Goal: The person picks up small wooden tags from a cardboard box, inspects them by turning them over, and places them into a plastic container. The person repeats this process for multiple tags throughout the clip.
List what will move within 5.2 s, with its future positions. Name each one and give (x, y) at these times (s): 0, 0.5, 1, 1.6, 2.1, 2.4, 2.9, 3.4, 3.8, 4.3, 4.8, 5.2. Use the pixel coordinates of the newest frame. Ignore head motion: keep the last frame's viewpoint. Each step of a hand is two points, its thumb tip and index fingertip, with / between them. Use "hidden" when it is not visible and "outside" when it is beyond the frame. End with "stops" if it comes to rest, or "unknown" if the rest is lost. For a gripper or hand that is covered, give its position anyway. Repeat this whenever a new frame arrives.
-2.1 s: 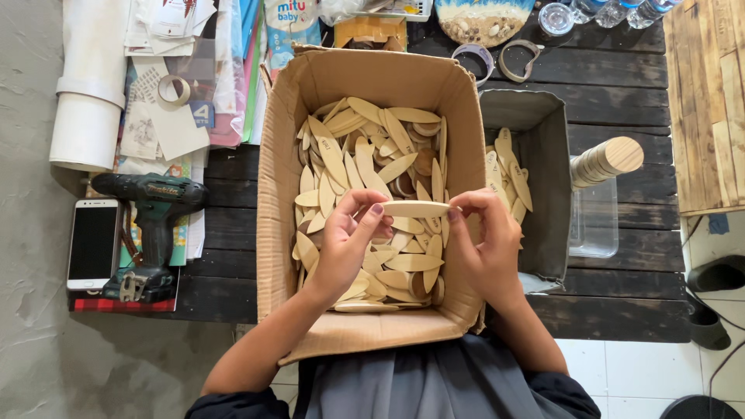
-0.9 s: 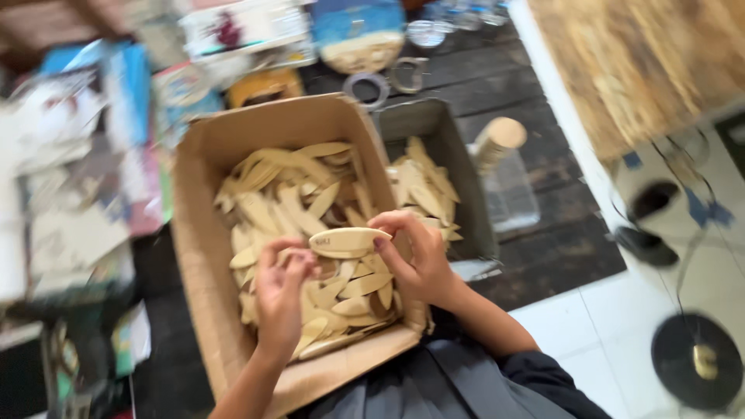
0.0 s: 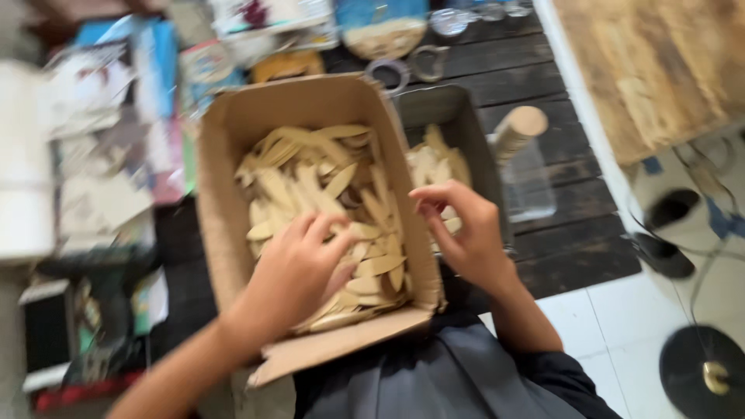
surfboard-shaped wooden tag: hidden hidden hidden (353, 207) (349, 204) (357, 201) (350, 214) (344, 214) stops
left hand: (350, 266)/(354, 238) (364, 229)/(364, 226) (363, 225)/(364, 209) (352, 236)/(332, 194) (325, 247)/(302, 209) (330, 235)/(312, 201) (327, 237)/(319, 218) (314, 233)/(309, 217) (312, 233)/(307, 217) (310, 233)/(311, 228) (325, 239)/(314, 216) (311, 233)/(309, 216)
right hand: (420, 206)/(410, 195) (361, 226)/(362, 212) (365, 213)/(360, 203) (362, 216)/(361, 191) (365, 212)/(363, 191) (370, 211)/(372, 191) (366, 217)/(362, 195) (370, 214)/(365, 199) (376, 209)/(367, 198) (376, 210)/(367, 205) (376, 207)/(371, 191) (370, 214)/(367, 201)

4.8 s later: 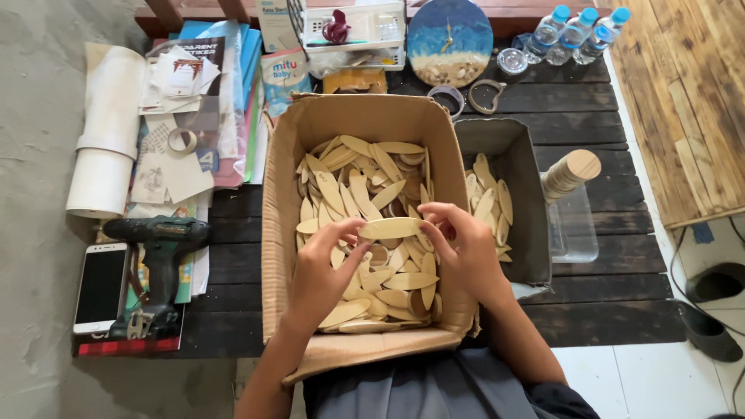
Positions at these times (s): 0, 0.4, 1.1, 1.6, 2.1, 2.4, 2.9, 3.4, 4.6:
surfboard-shaped wooden tag: (391, 228) (388, 227) (392, 229) (486, 189) hidden hidden hidden hidden hidden
right hand: (423, 224)/(420, 209) (416, 230)/(415, 218) (414, 230)/(412, 216) (491, 205)/(504, 192) (462, 202)/(461, 182) (404, 212)/(404, 201) (408, 217)/(402, 213) (401, 214)/(402, 207) (416, 228)/(416, 222)

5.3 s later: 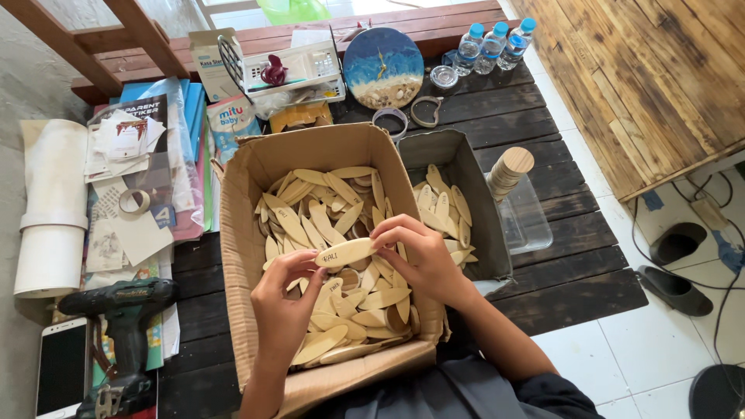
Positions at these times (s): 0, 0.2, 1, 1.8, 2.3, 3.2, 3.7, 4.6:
surfboard-shaped wooden tag: (347, 253) (348, 252) (352, 251) (349, 254) (347, 254) (345, 254) (347, 257) (358, 267)
left hand: (323, 271)/(315, 255) (323, 271)/(316, 257) (324, 272)/(321, 259) (321, 269)/(318, 260) (313, 267)/(309, 257) (316, 271)/(310, 258) (316, 269)/(316, 261) (332, 279)/(329, 264)
right hand: (377, 248)/(375, 248) (377, 247)/(375, 246) (383, 241)/(378, 240) (384, 242)/(377, 243) (381, 248)/(376, 245) (376, 251)/(377, 249) (377, 250)/(377, 248) (366, 278)/(363, 252)

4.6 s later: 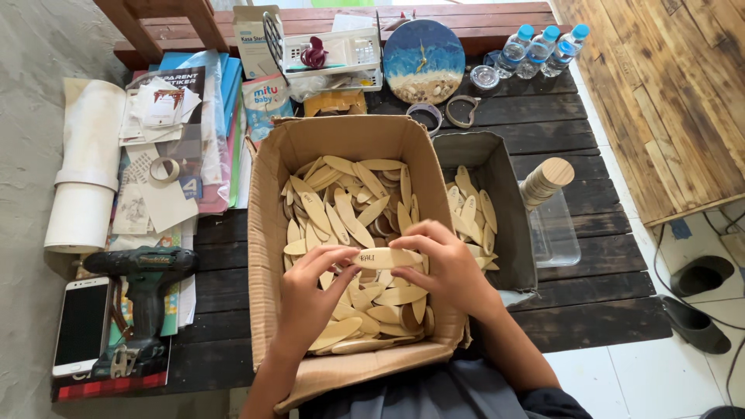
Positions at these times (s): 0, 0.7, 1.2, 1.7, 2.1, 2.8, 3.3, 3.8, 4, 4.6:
surfboard-shaped wooden tag: hidden hidden hidden hidden (369, 259) (371, 275) (366, 264) (383, 248) stops
right hand: (393, 271)/(394, 244) (457, 236)/(477, 209) (392, 298)/(380, 296) (393, 309)/(386, 306) (381, 255)/(378, 249) (393, 269)/(395, 271) (385, 275)/(385, 267) (416, 240)/(417, 236) (407, 248)/(412, 238) (405, 247)/(406, 238)

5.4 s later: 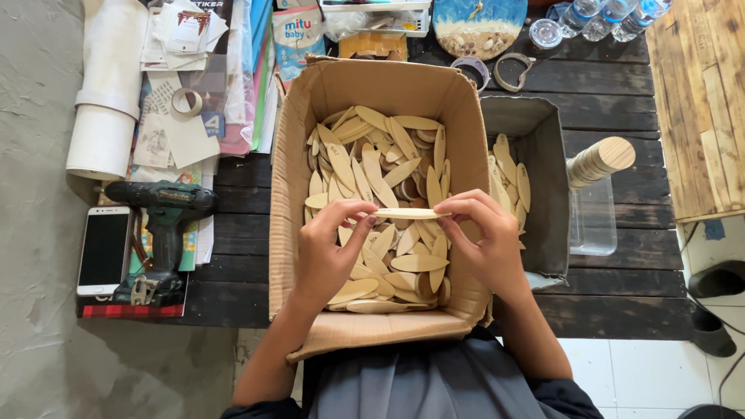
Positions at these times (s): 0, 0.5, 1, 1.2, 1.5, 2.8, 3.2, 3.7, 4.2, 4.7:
surfboard-shaped wooden tag: (409, 213) (408, 213) (411, 212) (411, 212) (413, 212) (412, 216) (437, 206) hidden hidden hidden
left hand: (373, 216)/(376, 211) (373, 215)/(376, 210) (372, 217)/(373, 208) (372, 217)/(373, 207) (373, 218)/(375, 209) (377, 220)/(377, 210) (393, 230)/(392, 207) (385, 231)/(390, 215) (381, 232)/(384, 216) (368, 222)/(374, 210)
right hand: (436, 216)/(435, 210) (439, 213)/(437, 206) (436, 221)/(442, 205) (437, 219)/(440, 204) (439, 219)/(443, 203) (436, 219)/(437, 200) (438, 219)/(451, 196) (521, 197)/(537, 176) (403, 259)/(394, 251) (435, 219)/(428, 216)

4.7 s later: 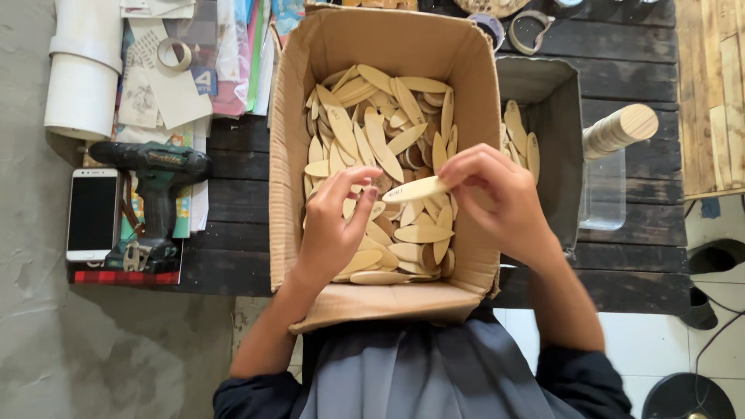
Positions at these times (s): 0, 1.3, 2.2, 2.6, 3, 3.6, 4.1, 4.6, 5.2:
surfboard-shaped wooden tag: (418, 190) (412, 185) (412, 188) (413, 188) (410, 185) (412, 186) (413, 187) (413, 190) (508, 145)
left hand: (374, 188)/(380, 175) (374, 192)/(374, 177) (376, 193)/(376, 187) (375, 191)/(376, 188) (377, 193)/(374, 183) (378, 193)/(375, 183) (379, 191)/(381, 191) (378, 191)/(378, 184) (380, 191)/(381, 178)
right hand: (445, 186)/(439, 182) (446, 188)/(450, 185) (450, 186)/(449, 187) (451, 184)/(449, 184) (450, 185)/(445, 182) (445, 189)/(447, 184) (447, 188)/(444, 187) (448, 188)/(441, 182) (522, 164)/(535, 145)

